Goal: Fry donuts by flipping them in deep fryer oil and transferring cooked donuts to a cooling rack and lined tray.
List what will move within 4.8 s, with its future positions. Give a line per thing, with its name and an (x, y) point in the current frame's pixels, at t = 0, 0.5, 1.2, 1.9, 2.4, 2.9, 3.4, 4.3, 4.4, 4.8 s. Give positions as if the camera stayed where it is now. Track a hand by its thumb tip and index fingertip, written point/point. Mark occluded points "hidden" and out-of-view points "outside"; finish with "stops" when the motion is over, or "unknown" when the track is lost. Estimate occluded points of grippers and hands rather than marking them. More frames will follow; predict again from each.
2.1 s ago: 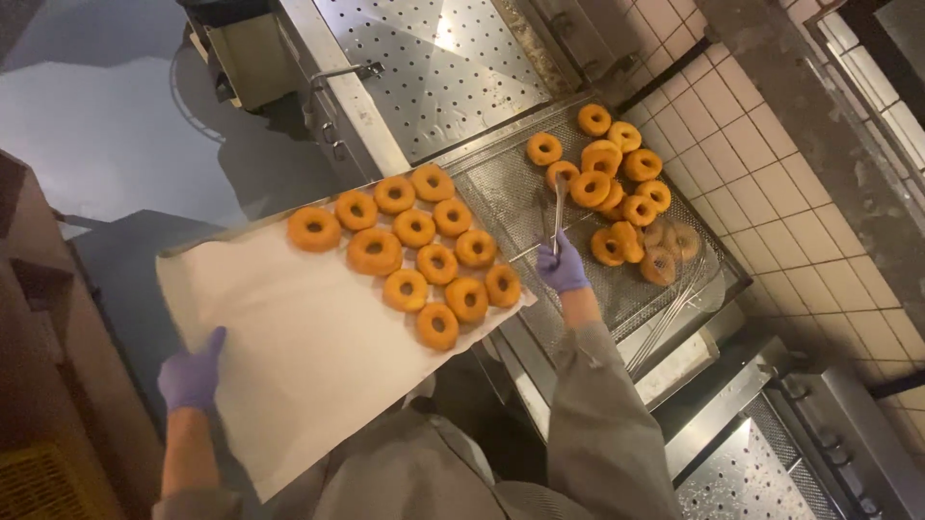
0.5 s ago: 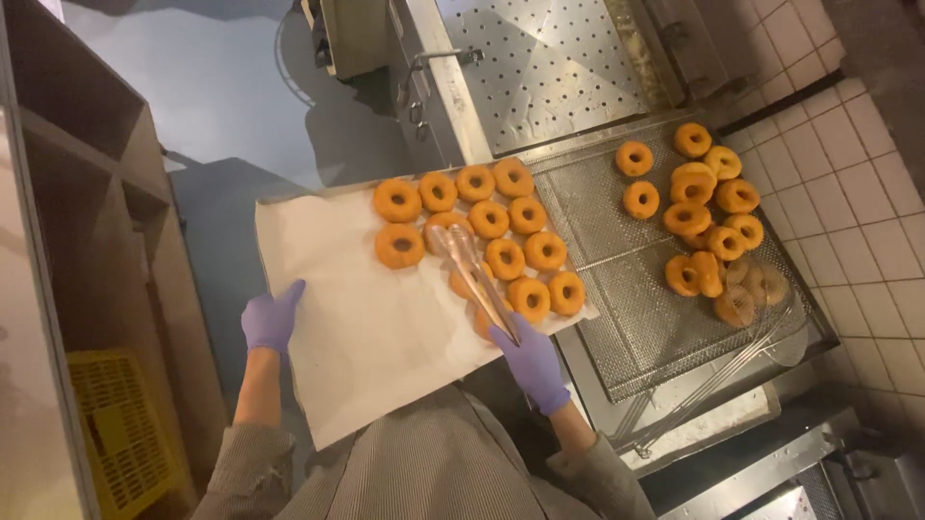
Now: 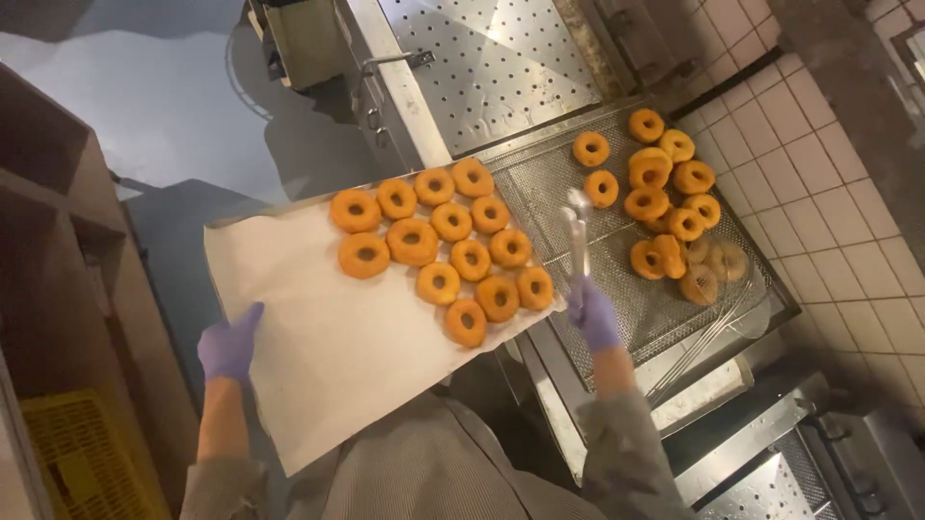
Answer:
metal tongs: (580, 248) (574, 253) (600, 234) (554, 278) (547, 384) (669, 297) (455, 299) (498, 267) (603, 285) (638, 298)
golden ring donut: (600, 189) (554, 186) (392, 293) (390, 294) (390, 291) (392, 298) stops
golden ring donut: (590, 149) (590, 149) (590, 149) (512, 226) (422, 329) (422, 337) stops
large golden ring donut: (669, 256) (669, 256) (669, 256) (669, 256) (669, 256) (670, 257) (412, 245) (310, 233) stops
right hand: (574, 280)/(565, 280) (590, 292)/(589, 310) (610, 263)/(596, 274) (591, 311)/(592, 325) (578, 422)/(565, 425) (669, 313)/(651, 323) (492, 355)/(480, 359) (507, 334)/(499, 321) (594, 312)/(577, 315) (634, 309)/(619, 317)

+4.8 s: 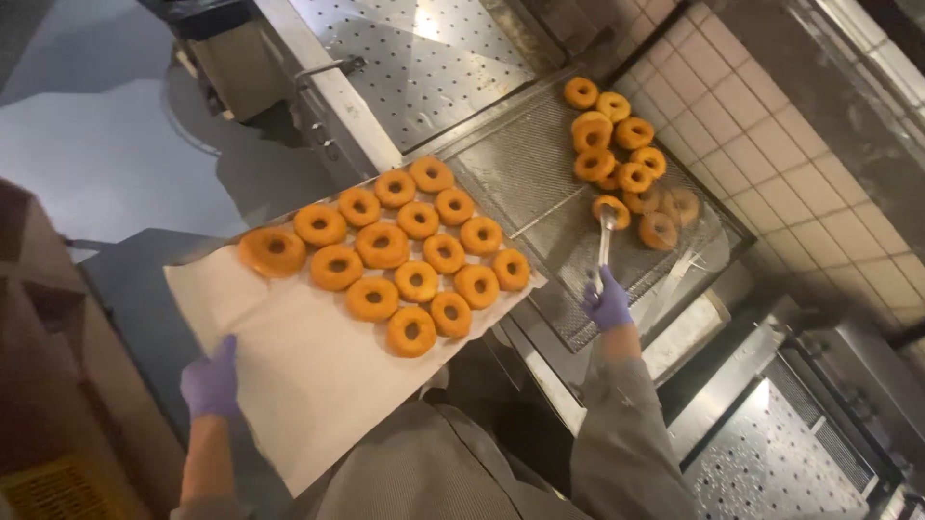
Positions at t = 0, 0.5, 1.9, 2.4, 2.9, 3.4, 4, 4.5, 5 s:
paper-lined tray: (344, 318) (359, 306) (354, 315) (347, 315) (337, 319) (344, 310) (335, 308) (335, 322) (361, 306)
metal tongs: (603, 253) (348, 349) (483, 305) (445, 356) (626, 212) (543, 289) (538, 322) (600, 210) (547, 235)
large golden ring donut: (272, 251) (271, 246) (272, 256) (268, 257) (263, 263) (263, 256) (263, 256) (257, 264) (271, 255)
golden ring donut: (611, 212) (285, 310) (303, 309) (295, 308) (286, 314) (289, 307) (289, 307) (283, 315) (297, 306)
golden ring donut: (594, 165) (594, 165) (430, 255) (338, 341) (326, 348) (330, 341) (329, 339) (322, 349) (337, 335)
golden ring donut: (634, 176) (634, 176) (634, 176) (634, 176) (631, 175) (504, 236) (375, 371) (367, 382) (384, 367)
golden ring donut: (610, 181) (610, 181) (610, 181) (610, 181) (610, 181) (610, 181) (610, 181) (606, 170) (523, 173)
left hand: (235, 340)/(220, 358) (232, 334)/(225, 354) (232, 345)/(222, 379) (229, 345)/(219, 381) (222, 349)/(219, 369) (227, 345)/(212, 375) (226, 342)/(213, 365) (223, 353)/(208, 373) (235, 355)/(238, 352)
right hand: (601, 264)/(589, 275) (390, 370)/(385, 390) (527, 338)/(521, 352) (485, 374)/(483, 389) (629, 229)/(613, 237) (584, 323)/(568, 338) (586, 347)/(567, 365) (603, 219)/(590, 229) (568, 269)/(554, 282)

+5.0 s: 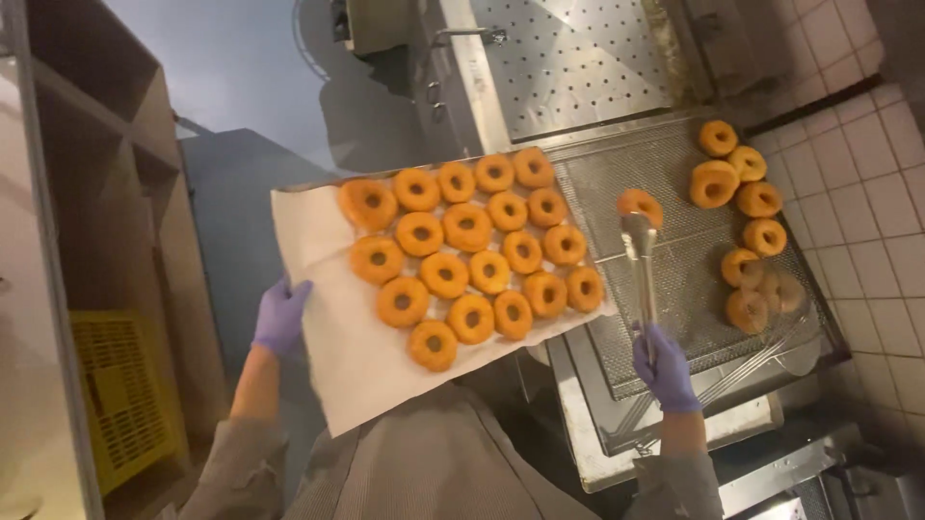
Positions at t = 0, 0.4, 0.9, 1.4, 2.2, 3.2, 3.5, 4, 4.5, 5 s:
paper-lined tray: (431, 280) (432, 278) (419, 283) (410, 281) (431, 279) (397, 282) (409, 281) (419, 278) (406, 274) (398, 281)
metal tongs: (643, 282) (404, 281) (535, 230) (710, 226) (401, 323) (713, 348) (669, 365) (397, 364) (668, 340) (720, 307)
golden ring donut: (419, 234) (419, 232) (416, 231) (409, 236) (412, 235) (400, 239) (405, 237) (407, 238) (407, 234) (398, 238)
golden ring donut: (444, 274) (442, 274) (441, 271) (433, 278) (438, 276) (425, 280) (430, 279) (434, 279) (434, 275) (424, 279)
golden ring donut: (471, 318) (470, 308) (468, 315) (460, 324) (464, 321) (452, 325) (459, 323) (462, 323) (462, 318) (452, 323)
large golden ring donut: (369, 204) (366, 197) (366, 200) (359, 205) (361, 205) (350, 208) (354, 207) (355, 208) (354, 204) (347, 207)
golden ring donut: (376, 260) (373, 263) (372, 256) (363, 262) (378, 257) (356, 265) (360, 264) (365, 263) (361, 260) (353, 265)
golden ring donut: (402, 300) (402, 300) (400, 300) (388, 307) (397, 304) (381, 309) (387, 307) (394, 306) (391, 303) (380, 307)
golden ring donut: (639, 209) (341, 228) (308, 205) (310, 209) (303, 210) (302, 216) (303, 214) (296, 215) stops
golden ring donut: (711, 188) (711, 188) (711, 188) (712, 187) (332, 271) (295, 264) (299, 263) (303, 261) (299, 258) (291, 263)
golden ring donut: (747, 311) (747, 311) (747, 311) (747, 311) (747, 311) (748, 316) (693, 319) (337, 320) (326, 308) (316, 313)
left hand: (308, 284)/(309, 281) (308, 286)/(310, 279) (303, 294)/(306, 274) (291, 300)/(294, 282) (300, 312)/(295, 269) (278, 309)/(285, 283) (281, 305)/(285, 297) (293, 307)/(292, 298) (275, 298)/(281, 304) (268, 299)/(279, 296)
right hand: (653, 324)/(632, 331) (448, 323)/(439, 335) (553, 270)/(538, 277) (697, 252)/(687, 276) (447, 361)/(437, 383) (708, 354)/(691, 353) (659, 396)/(637, 395) (444, 404)/(439, 425) (662, 362)/(643, 374) (712, 322)/(692, 328)

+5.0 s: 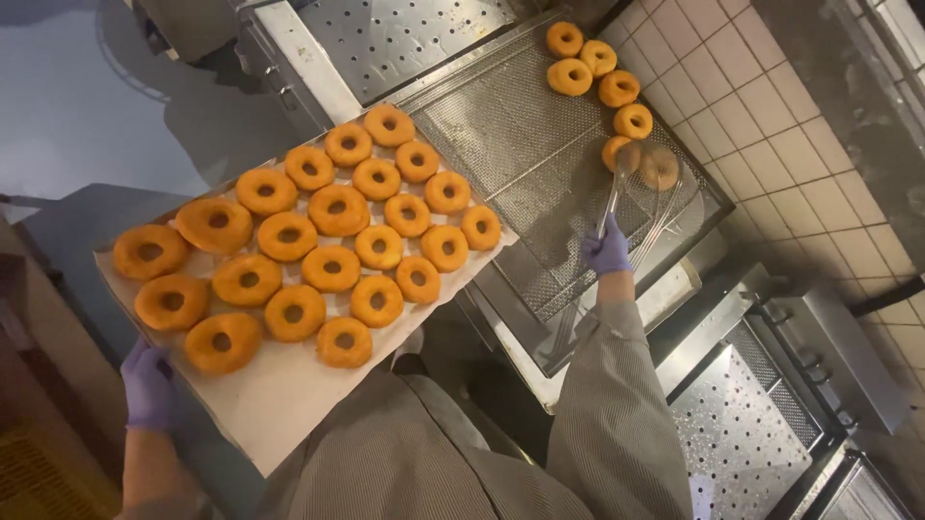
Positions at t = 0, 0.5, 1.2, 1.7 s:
paper-lined tray: (303, 280) (326, 266) (307, 267) (303, 263)
metal tongs: (613, 195) (504, 293) (555, 281) (533, 303)
golden ring donut: (223, 342) (239, 333) stops
golden ring donut: (620, 155) (454, 236) (287, 377) (290, 372)
left hand: (162, 348)/(174, 340) (178, 340)/(185, 346) stops
right hand: (611, 211)/(596, 223) (538, 331)/(526, 342) (537, 331)/(541, 331) (521, 330)/(557, 330)

